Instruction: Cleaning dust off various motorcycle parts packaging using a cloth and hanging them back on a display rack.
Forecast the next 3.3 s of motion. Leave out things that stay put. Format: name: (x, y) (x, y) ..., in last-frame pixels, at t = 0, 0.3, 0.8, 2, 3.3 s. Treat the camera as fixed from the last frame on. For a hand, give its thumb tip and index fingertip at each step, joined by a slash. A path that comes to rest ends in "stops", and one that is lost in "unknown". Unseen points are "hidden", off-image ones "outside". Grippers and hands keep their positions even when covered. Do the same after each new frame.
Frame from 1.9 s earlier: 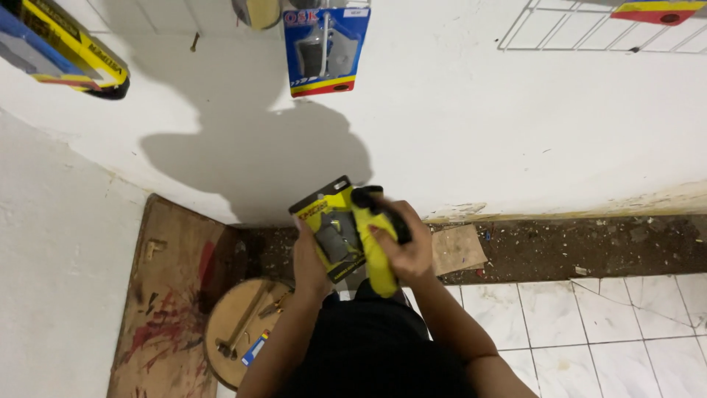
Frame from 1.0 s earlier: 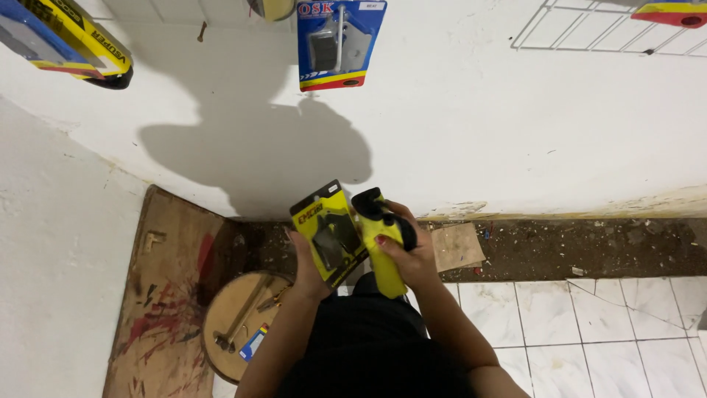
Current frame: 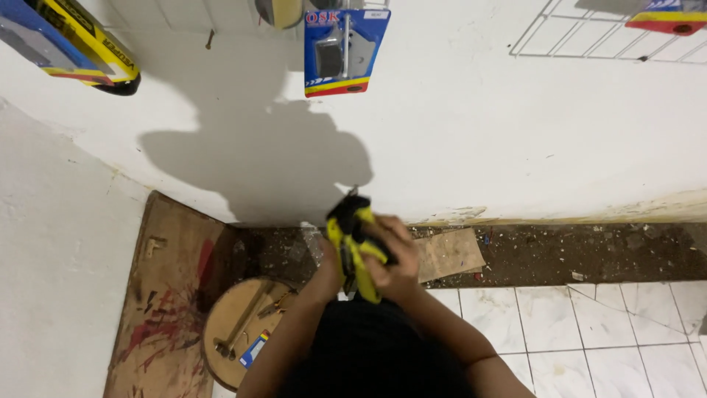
yellow and black brake pad package: (339, 237) (342, 228) (333, 231) (312, 217) (307, 223)
yellow cloth with black trim: (358, 245) (360, 251) (357, 245) (342, 283) (368, 253)
left hand: (320, 234)/(354, 230) (323, 239)/(344, 219) (318, 240)/(343, 227) (265, 227)/(336, 185) (279, 243)/(322, 226)
right hand: (359, 248)/(359, 227) (352, 254)/(354, 237) (355, 245)/(360, 228) (346, 280)/(348, 266) (366, 257)/(361, 239)

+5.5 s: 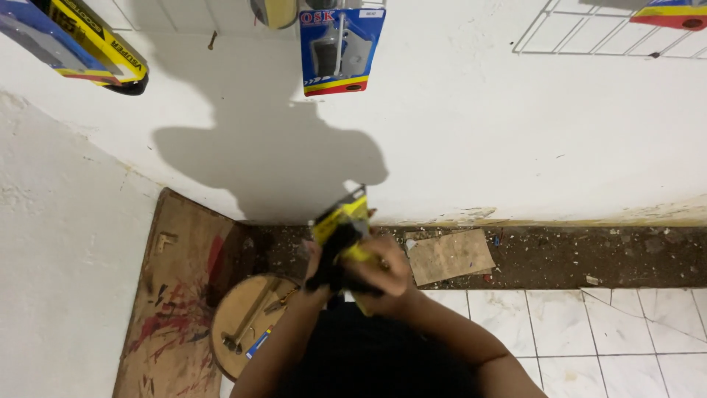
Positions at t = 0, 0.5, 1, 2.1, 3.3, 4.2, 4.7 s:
yellow and black brake pad package: (340, 224) (339, 252) (333, 230) (344, 232) (342, 221) (343, 232) (340, 230)
yellow cloth with black trim: (348, 263) (367, 239) (371, 237) (366, 244) (351, 264) (363, 249) (363, 257)
left hand: (307, 252)/(335, 220) (328, 235)/(334, 226) (301, 221)/(337, 211) (318, 222)/(337, 228) (344, 253)/(350, 226) (332, 249)/(349, 243) (290, 249)/(348, 227)
right hand: (349, 275)/(349, 254) (361, 246)/(360, 225) (368, 239)/(367, 220) (363, 245)/(363, 229) (353, 269)/(347, 248) (358, 249)/(355, 231) (360, 260)/(357, 238)

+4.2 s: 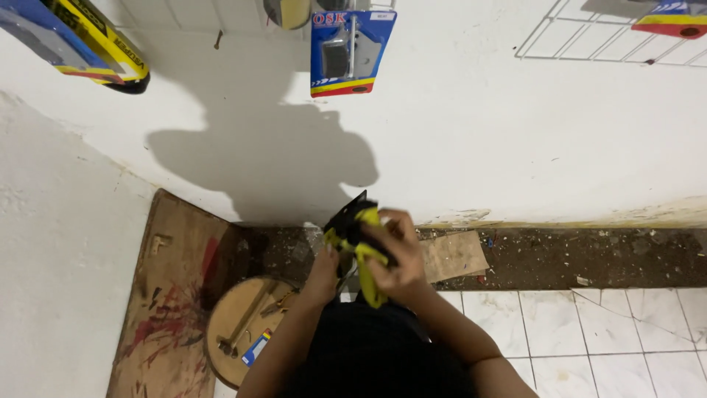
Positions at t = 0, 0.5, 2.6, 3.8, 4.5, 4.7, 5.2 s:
yellow and black brake pad package: (344, 230) (340, 229) (345, 216) (299, 220) (307, 223) (307, 221) (317, 223)
yellow cloth with black trim: (366, 248) (366, 256) (355, 249) (346, 277) (367, 244) (344, 282) (368, 250)
left hand: (333, 248)/(349, 242) (291, 247)/(349, 226) (318, 238)/(323, 219) (259, 247)/(314, 195) (258, 243)/(324, 192) (257, 240)/(304, 189) (273, 240)/(315, 201)
right hand: (361, 248)/(358, 230) (363, 259)/(361, 237) (350, 252)/(346, 233) (348, 280)/(345, 262) (366, 254)/(362, 235) (350, 295)/(343, 271) (367, 259)/(363, 240)

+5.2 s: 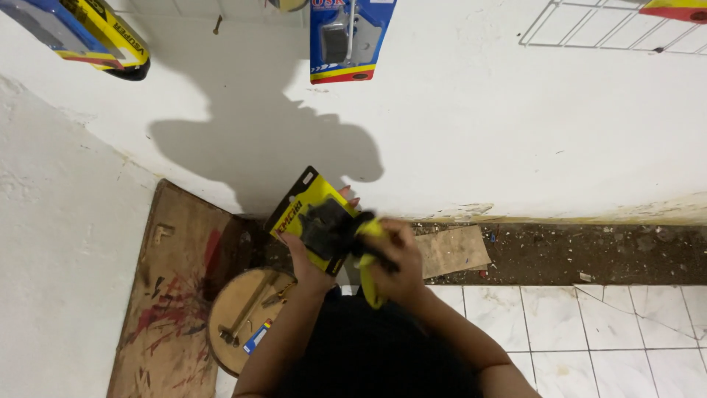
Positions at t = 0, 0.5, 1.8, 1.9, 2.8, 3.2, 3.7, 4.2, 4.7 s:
yellow and black brake pad package: (316, 222) (327, 225) (339, 217) (337, 220) (346, 240) (276, 153) (205, 69) (220, 67) (191, 39)
yellow cloth with black trim: (367, 250) (361, 252) (356, 248) (353, 251) (373, 215) (371, 223) (388, 227) (382, 228) (369, 208)
left hand: (271, 239)/(314, 200) (307, 242)/(339, 223) (325, 243)/(329, 230) (295, 215)/(330, 213) (325, 241)/(331, 243) (272, 156)/(273, 153) (195, 53)/(192, 49) (212, 55)/(210, 55) (221, 116)/(202, 82)
right hand: (365, 258)/(362, 240) (358, 267)/(357, 241) (349, 250)/(347, 237) (349, 250)/(347, 236) (366, 208)/(367, 191) (367, 216)/(367, 199) (382, 214)/(387, 205) (378, 218)/(380, 206) (369, 220)/(371, 208)

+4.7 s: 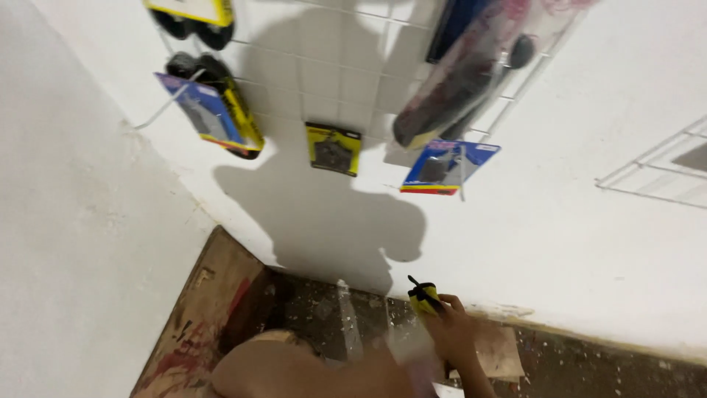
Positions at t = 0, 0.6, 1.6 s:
yellow cloth with black trim: (425, 303) (400, 318) (429, 326)
blue brake pad package: (205, 115) (205, 115) (201, 145)
left hand: (339, 218)/(338, 195) (253, 224)/(259, 205) (249, 145)/(169, 147)
right hand: (425, 316)/(427, 303) (396, 316)/(394, 304) (425, 319)/(428, 307)

